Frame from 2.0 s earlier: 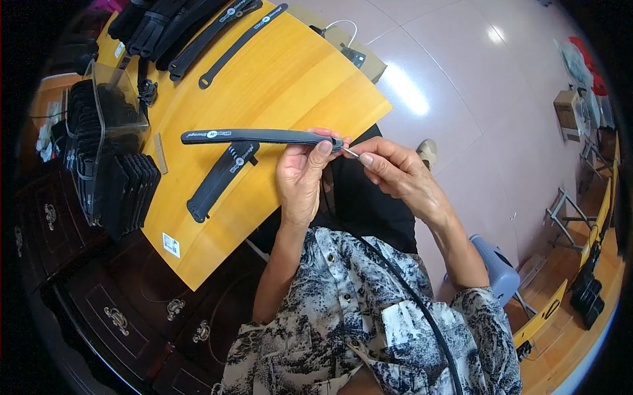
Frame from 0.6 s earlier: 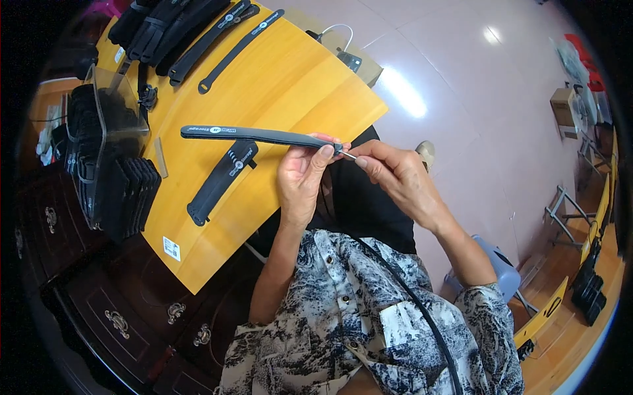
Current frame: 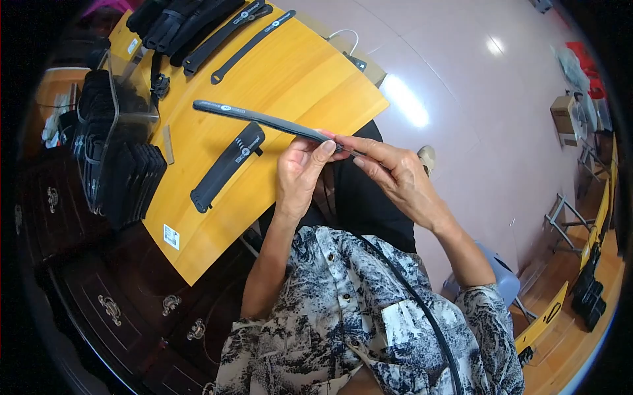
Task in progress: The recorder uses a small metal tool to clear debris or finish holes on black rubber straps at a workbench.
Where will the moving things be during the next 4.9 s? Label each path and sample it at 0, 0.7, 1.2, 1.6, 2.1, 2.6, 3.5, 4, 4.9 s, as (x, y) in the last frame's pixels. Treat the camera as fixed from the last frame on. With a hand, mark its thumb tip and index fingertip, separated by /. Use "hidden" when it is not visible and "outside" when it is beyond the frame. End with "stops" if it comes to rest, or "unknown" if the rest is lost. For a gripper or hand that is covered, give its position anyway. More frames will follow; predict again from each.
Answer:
stack of black hook-and-loop straps: (270, 120) (278, 124) (293, 106) (299, 115) (301, 121) (300, 116) (279, 132) (277, 144) (259, 110)
small purple-handled screwdriver: (357, 155) hidden hidden hidden (356, 171) (355, 174) (358, 161) (347, 171) (361, 148)
left hand: (328, 143)/(333, 135) (333, 142)/(338, 137) (340, 147)/(332, 145) (351, 162)/(349, 171) (338, 169)/(340, 182) (337, 170)/(340, 181) (326, 175)/(333, 190) (312, 180)/(328, 192) (311, 167)/(327, 187)
right hand: (360, 162)/(343, 140) (367, 171)/(358, 150) (370, 172)/(365, 157) (367, 175)/(359, 161) (363, 171)/(351, 169) (363, 174)/(352, 168) (341, 175)/(345, 173) (321, 191)/(315, 172) (322, 165)/(315, 161)

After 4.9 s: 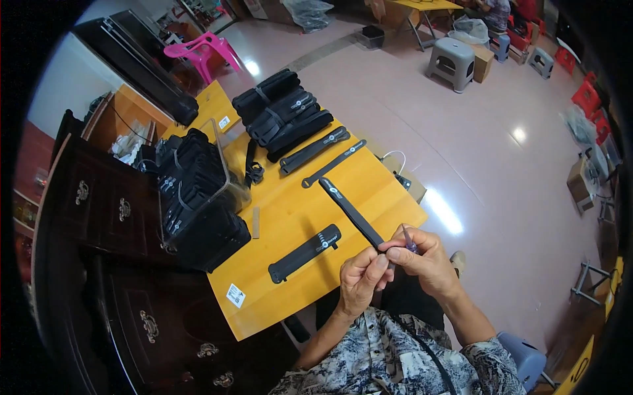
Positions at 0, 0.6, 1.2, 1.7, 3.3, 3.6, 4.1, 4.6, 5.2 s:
stack of black hook-and-loop straps: (354, 216) (417, 237) (408, 251) (364, 243) (283, 251) (294, 251) (280, 252) (296, 249) (319, 265)
black hook-and-loop strap: hidden (420, 199) (441, 182) (456, 148) (372, 160) (351, 166) (338, 171) stops
small purple-handled screwdriver: (409, 243) (442, 166) (471, 136) (498, 139) (348, 181) (323, 185) (318, 195) (352, 275) (382, 269)
left hand: (380, 255)/(386, 269) (417, 280)/(407, 298) (387, 296)/(374, 310) (360, 301)/(354, 313) (294, 295)/(289, 292) (304, 298)/(300, 293) (305, 289)/(302, 286) (325, 284)/(322, 278) (346, 279)/(343, 260)
right hand: (389, 251)/(384, 250) (427, 164)/(424, 170) (457, 133)/(460, 139) (486, 132)/(487, 138) (352, 186)/(351, 182) (326, 188)/(329, 185) (313, 205)/(316, 189) (338, 289)/(340, 275) (366, 283)/(364, 271)

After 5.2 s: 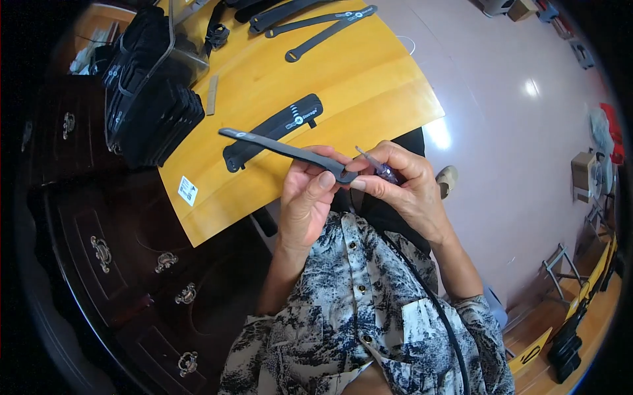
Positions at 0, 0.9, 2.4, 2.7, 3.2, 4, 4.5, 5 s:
stack of black hook-and-loop straps: (288, 150) (267, 154) (259, 181) (260, 183) (264, 204) (270, 208) (292, 107) (316, 105)
small purple-handled screwdriver: (381, 168) (353, 173) (350, 176) (351, 175) (352, 173) (345, 164) (391, 150) (411, 164)
left hand: (326, 173)/(324, 145) (318, 158)/(311, 138) (327, 165)/(319, 159) (327, 165)/(321, 157) (330, 167)/(325, 160) (329, 174)/(324, 165) (367, 150)/(355, 147) (405, 160)/(397, 159)
right hand: (355, 185)/(354, 166) (363, 183)/(351, 161) (363, 177)/(339, 170) (363, 175)/(341, 169) (366, 174)/(345, 167) (353, 172)/(344, 145) (396, 169)/(387, 134) (418, 183)/(416, 147)

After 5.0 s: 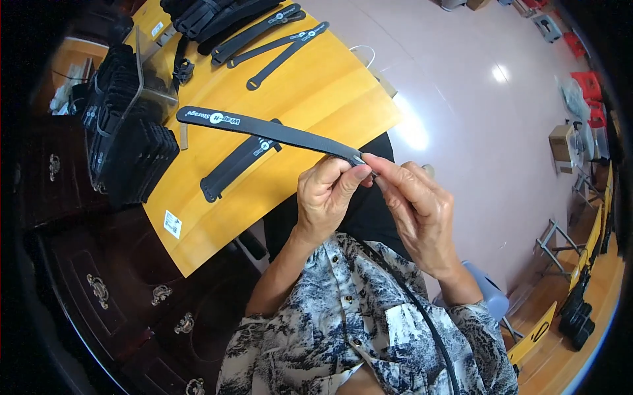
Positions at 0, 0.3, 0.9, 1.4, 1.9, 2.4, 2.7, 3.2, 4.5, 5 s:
stack of black hook-and-loop straps: (276, 132) (286, 138) (277, 145) (257, 155) (370, 178) (253, 166) (226, 168) (225, 181) (249, 178) (223, 188)
black hook-and-loop strap: hidden hidden hidden hidden (381, 112) (433, 42) (370, 61) (336, 69) (300, 79) (300, 79)
small purple-handled screwdriver: (373, 174) (372, 160) (345, 164) (337, 172) (410, 64) (488, 36) (427, 41) (291, 87) (312, 176) (317, 191)
left hand: (367, 171)/(361, 171) (362, 186)/(357, 192) (318, 185)/(319, 209) (298, 191)/(316, 198) (360, 255)/(343, 267) (280, 259)/(275, 262) (243, 232)/(248, 239) (242, 227)/(245, 241) (270, 201)/(291, 182) (258, 172)/(274, 162)
right hand: (383, 191)/(374, 158) (384, 176)/(372, 147) (360, 172)/(345, 148) (313, 197)/(298, 169) (386, 61)/(385, 71) (468, 26)/(467, 33) (375, 54)/(381, 51) (295, 92)/(300, 86) (297, 187)/(299, 202) (324, 195)/(318, 184)

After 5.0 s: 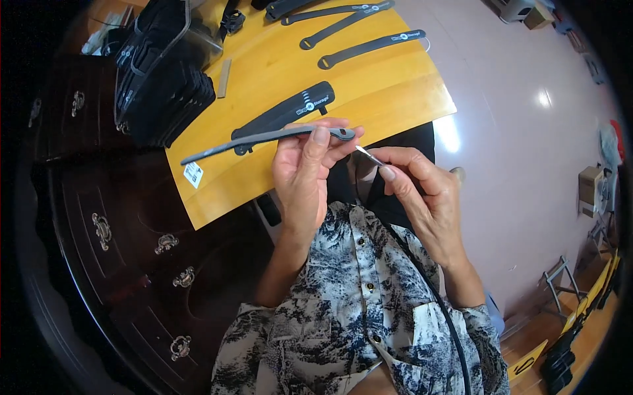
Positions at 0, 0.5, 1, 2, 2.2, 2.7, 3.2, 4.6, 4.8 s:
stack of black hook-and-loop straps: (268, 136) (265, 141) (264, 145) (285, 186) (277, 176) (279, 182) (279, 184) (308, 209) (322, 212)
left hand: (315, 127)/(332, 121) (323, 131)/(332, 125) (328, 134)/(327, 125) (347, 153)/(344, 142) (348, 152)/(345, 141) (350, 151)/(348, 141) (352, 152)/(351, 139) (351, 153)/(359, 140) (353, 156)/(358, 142)
right hand: (385, 168)/(379, 156) (378, 164)/(367, 153) (378, 164)/(366, 153) (384, 162)/(363, 152) (386, 166)/(363, 156) (389, 167)/(367, 156) (390, 167)/(369, 156) (396, 160)/(373, 154) (393, 163)/(374, 155)

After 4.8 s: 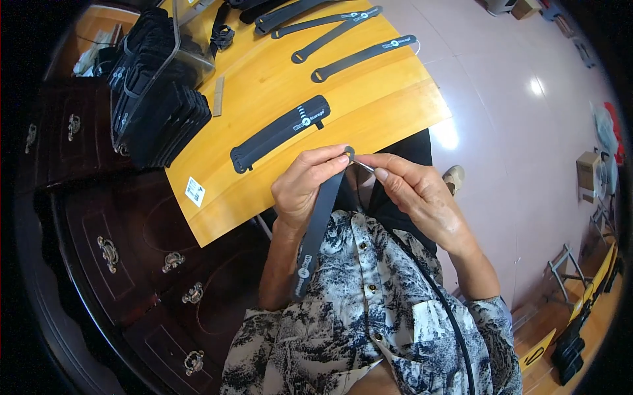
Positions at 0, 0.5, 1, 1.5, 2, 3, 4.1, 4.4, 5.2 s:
stack of black hook-and-loop straps: (319, 222) (325, 228) (293, 214) (305, 219) (316, 217) (317, 218) (290, 206) (291, 174) (299, 168)
small purple-handled screwdriver: (370, 169) (378, 161) (361, 177) (362, 174) (362, 174) (359, 172) (357, 166) (371, 167) (397, 169)
left hand: (345, 168)/(348, 155) (355, 183)/(360, 178) (334, 165)/(327, 159) (339, 168)/(335, 160) (343, 177)/(342, 166) (344, 176)/(342, 166) (344, 179)/(341, 178) (361, 164)/(360, 160) (391, 189)/(388, 195)
right hand: (382, 173)/(365, 166) (390, 163)/(370, 155) (373, 182)/(355, 172) (375, 178)/(358, 172) (373, 177)/(354, 172) (369, 181)/(355, 167) (374, 175)/(356, 156) (389, 179)/(370, 152) (413, 182)/(400, 159)

